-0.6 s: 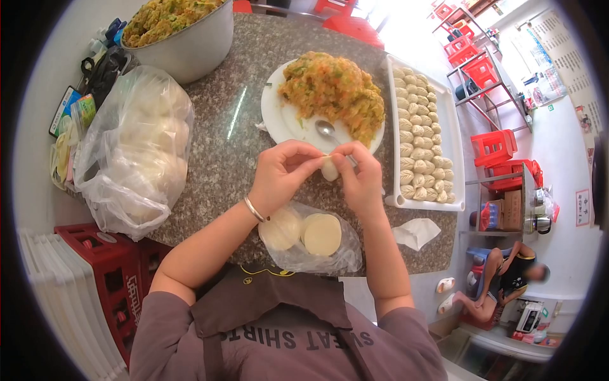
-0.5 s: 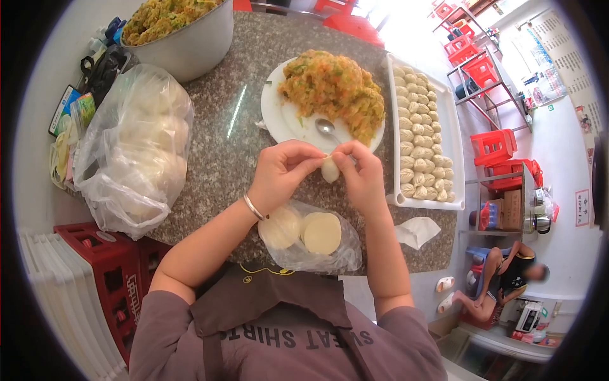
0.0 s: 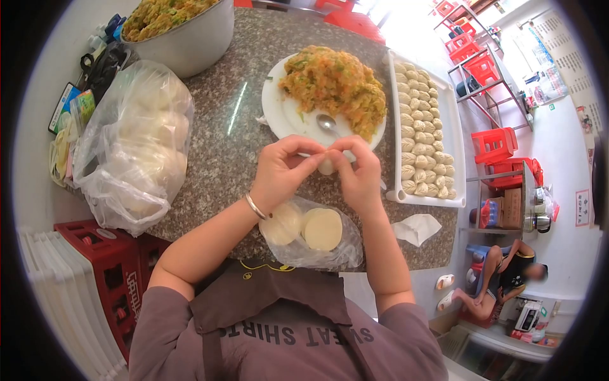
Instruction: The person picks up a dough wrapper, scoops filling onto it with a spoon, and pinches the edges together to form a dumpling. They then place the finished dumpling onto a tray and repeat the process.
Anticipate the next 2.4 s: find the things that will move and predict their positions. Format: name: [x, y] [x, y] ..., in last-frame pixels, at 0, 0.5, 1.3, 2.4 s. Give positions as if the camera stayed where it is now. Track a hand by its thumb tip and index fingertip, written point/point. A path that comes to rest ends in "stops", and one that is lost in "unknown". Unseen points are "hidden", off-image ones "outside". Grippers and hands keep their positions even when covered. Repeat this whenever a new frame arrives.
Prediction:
left hand: [318, 159]/[320, 150] [318, 155]/[322, 149] [313, 144]/[334, 143] [327, 225]/[329, 217]
right hand: [332, 152]/[334, 152] [330, 153]/[333, 153] [344, 152]/[346, 139] [441, 147]/[442, 133]

